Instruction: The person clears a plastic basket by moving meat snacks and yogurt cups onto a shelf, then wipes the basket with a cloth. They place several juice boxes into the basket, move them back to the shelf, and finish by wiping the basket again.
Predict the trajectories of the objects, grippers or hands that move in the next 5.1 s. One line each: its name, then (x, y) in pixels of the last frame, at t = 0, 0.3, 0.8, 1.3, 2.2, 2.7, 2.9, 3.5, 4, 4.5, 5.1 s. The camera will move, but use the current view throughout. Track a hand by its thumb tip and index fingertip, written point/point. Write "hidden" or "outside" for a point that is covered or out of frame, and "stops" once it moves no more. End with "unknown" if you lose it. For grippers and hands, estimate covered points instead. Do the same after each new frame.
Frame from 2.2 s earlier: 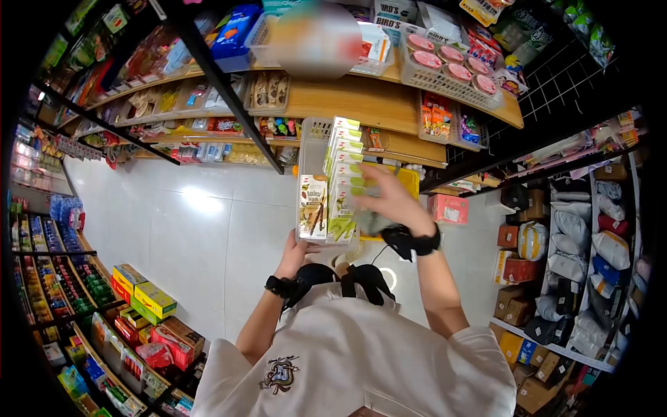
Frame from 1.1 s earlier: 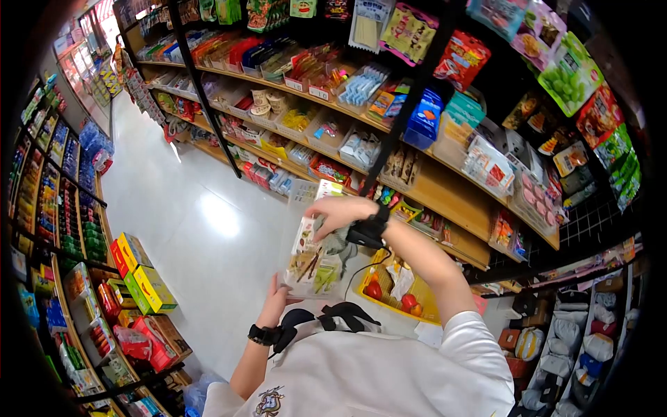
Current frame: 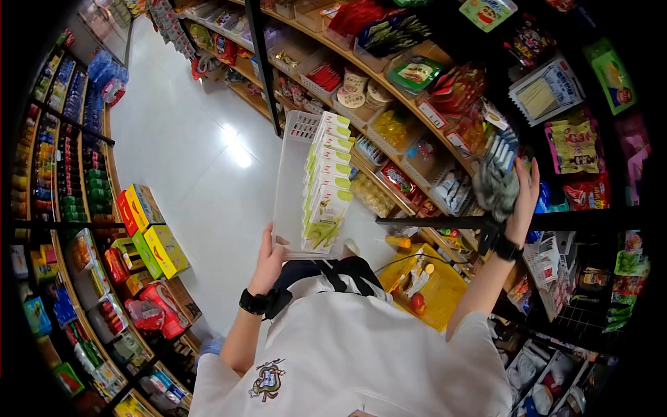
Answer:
clear plastic basket: (307, 186) (289, 184) (301, 184) (338, 197) (393, 198) (387, 170) (379, 159) (377, 158) (385, 223) (375, 248) (342, 177)
gray-green cloth: (496, 186) (462, 230) (345, 215) (380, 230) (460, 257) (517, 170) (514, 159) (507, 189) (433, 241) (409, 286) (472, 124)
larger stack of green and white boxes: (325, 206) (301, 205) (312, 207) (348, 222) (448, 217) (529, 143) (525, 132) (525, 143) stops
smaller stack of green and white boxes: (331, 141) (311, 142) (336, 144) (381, 167) (424, 169) (401, 161) (396, 156) (399, 161) (414, 217) (397, 253) (450, 75)
left hand: (280, 246)/(274, 222) (259, 237)/(254, 214) (261, 236)/(261, 208) (282, 237)/(288, 211) (344, 229)/(351, 217) (338, 194)/(344, 188) (330, 176)/(335, 170) (325, 164)/(335, 157) (318, 240)/(335, 216) (316, 273)/(326, 247) (273, 202)/(290, 178)
right hand: (521, 163)/(532, 156) (487, 199)/(498, 182) (339, 198)/(347, 166) (362, 223)/(377, 182) (464, 238)/(483, 199) (543, 166)/(537, 157) (541, 148)/(529, 150) (520, 173)/(538, 183) (424, 226)/(462, 206) (401, 271)/(431, 245) (485, 84)/(477, 84)

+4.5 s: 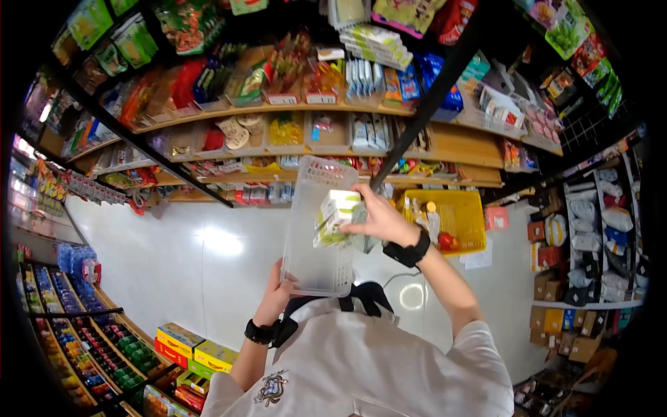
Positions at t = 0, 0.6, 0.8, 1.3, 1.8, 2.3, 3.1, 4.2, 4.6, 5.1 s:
clear plastic basket: (321, 229) (252, 199) (222, 194) (207, 187) (265, 183) (341, 212) (323, 169) (305, 124) (367, 161) (434, 195)
gray-green cloth: (365, 236) (283, 81) (269, 66) (246, 45) (263, 146) (341, 205) (322, 199) (248, 187) (323, 227) (416, 214)
smaller stack of green and white boxes: (339, 219) (248, 69) stops
left hand: (289, 283)/(285, 258) (221, 254)/(223, 230) (196, 248)/(198, 224) (185, 237)/(192, 214) (224, 250)/(226, 205) (289, 293)/(288, 244) (272, 263)/(270, 212) (237, 187)/(247, 154) (281, 202)/(299, 175) (353, 224)/(363, 192)
right hand: (345, 229)/(354, 189) (264, 48)/(266, 52) (248, 43)/(257, 48) (231, 24)/(242, 20) (274, 146)/(271, 123) (358, 206)/(349, 196) (339, 197)/(329, 184) (238, 208)/(237, 186) (318, 254)/(315, 236) (420, 231)/(418, 221)

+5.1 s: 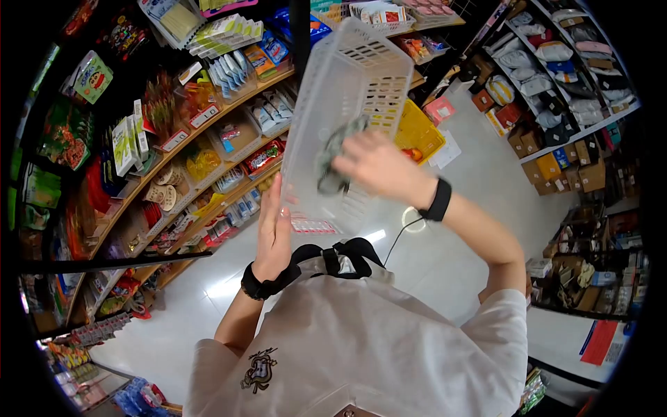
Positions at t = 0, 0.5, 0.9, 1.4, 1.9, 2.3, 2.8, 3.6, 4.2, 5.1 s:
clear plastic basket: (342, 130) (381, 132) (344, 153) (257, 151) (238, 195) (278, 201) (339, 176) (302, 250) (205, 276) (214, 167)
gray-green cloth: (340, 158) (395, 100) (352, 109) (241, 238) (258, 130) (315, 156) (391, 84) (361, 174) (275, 244) (276, 250)
left hand: (285, 208)/(276, 173) (346, 212)/(347, 183) (311, 236)/(316, 206) (219, 224)/(221, 198) (184, 226)/(198, 205) (222, 233)/(212, 203) (291, 253)/(280, 217) (244, 319)/(253, 293) (159, 308)/(160, 295) (190, 248)/(188, 210)
right hand: (354, 171)/(345, 164) (417, 91)/(413, 75) (366, 119)/(368, 102) (246, 240)/(238, 226) (281, 155)/(267, 150) (327, 194)/(316, 182) (418, 88)/(407, 59) (334, 182)/(301, 157) (257, 225)/(249, 191) (277, 227)/(270, 210)

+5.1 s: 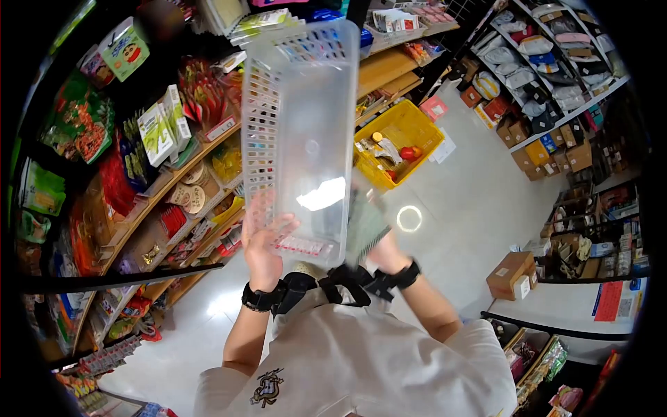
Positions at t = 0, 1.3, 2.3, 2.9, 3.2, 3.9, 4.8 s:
clear plastic basket: (300, 144) (345, 107) (240, 114) (149, 250) (119, 255) (108, 213) (124, 190)
gray-green cloth: (365, 224) (405, 157) (318, 195) (185, 199) (172, 235) (362, 84) (388, 1)
left hand: (271, 232)/(262, 193) (371, 183)/(354, 172) (253, 215)/(227, 194) (181, 330)/(154, 304) (176, 322)/(146, 305) (160, 260)/(135, 253) (185, 227)/(155, 231)
right hand: (370, 200)/(351, 188) (391, 157)/(363, 157) (299, 182)/(273, 197) (168, 196)/(166, 180) (147, 252)/(153, 243) (387, 57)/(360, 65) outside

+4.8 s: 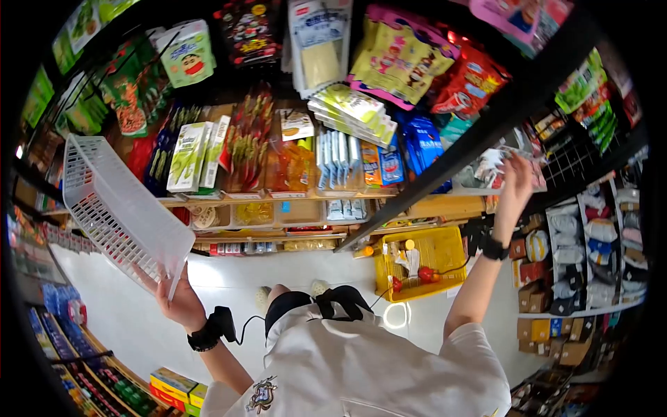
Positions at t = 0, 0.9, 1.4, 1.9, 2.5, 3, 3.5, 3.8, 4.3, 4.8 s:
clear plastic basket: (127, 212) (110, 181) (112, 172) (115, 175) (117, 183) (120, 181) (119, 188) (116, 205) (158, 235) (186, 238)
smaller stack of green and white boxes: (198, 155) (196, 158) (197, 158) (211, 145) (204, 162) (200, 163) (194, 163) (194, 151) (145, 161) (193, 153)
left hand: (159, 283)/(139, 260) (112, 247)/(112, 226) (108, 235)/(109, 216) (109, 236)/(110, 216) (111, 243)/(111, 224) (112, 240)/(113, 221) (115, 249)/(111, 230) (110, 265)/(107, 245) (129, 295)/(136, 270) (151, 293)/(162, 271)
right hand: (509, 161)/(513, 152) (165, 145)/(195, 138) (171, 141)/(193, 139) (193, 122)/(215, 113) (180, 143)/(200, 140) (178, 145)/(201, 140) (177, 144)/(194, 132) (182, 126)/(198, 116) (143, 163)/(147, 122) (201, 153)/(185, 118)

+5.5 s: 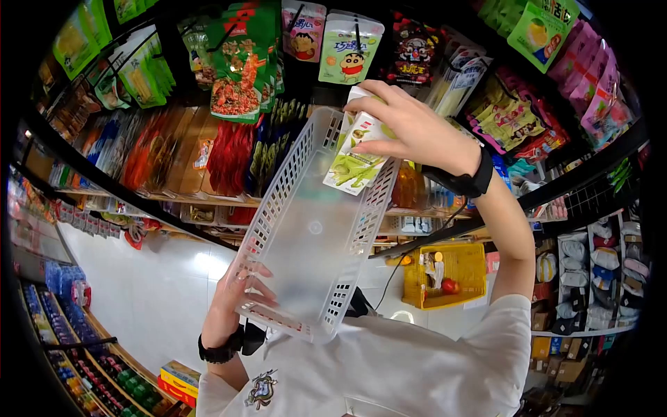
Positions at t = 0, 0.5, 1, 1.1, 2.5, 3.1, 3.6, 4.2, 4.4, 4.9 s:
clear plastic basket: (317, 226) (287, 211) (298, 203) (301, 200) (338, 205) (323, 196) (304, 188) (301, 181) (303, 184) (346, 288)
larger stack of green and white boxes: (457, 145) (457, 145) (457, 145) (457, 145) (457, 145) (457, 145) (452, 142) (464, 165) (469, 181) (471, 278)
smaller stack of green and white boxes: (360, 146) (310, 125) (345, 125) (348, 125) (394, 134) (390, 140) (359, 120) (359, 119) (363, 121) (418, 217)
left hand: (243, 274)/(250, 242) (213, 246)/(232, 223) (223, 238)/(236, 214) (225, 239)/(238, 214) (264, 239)/(280, 220) (241, 227)/(261, 216) (225, 229)/(242, 208) (222, 217)/(241, 197) (226, 218)/(244, 198) (283, 335)/(281, 286)
right hand: (364, 150)/(357, 111) (325, 158)/(323, 98) (335, 386)/(302, 350) (351, 388)/(325, 354) (384, 171)/(358, 140) (468, 140)/(463, 136) (469, 138)/(479, 150) (487, 168)/(479, 168) (492, 187)/(484, 186) (522, 286)/(515, 250)

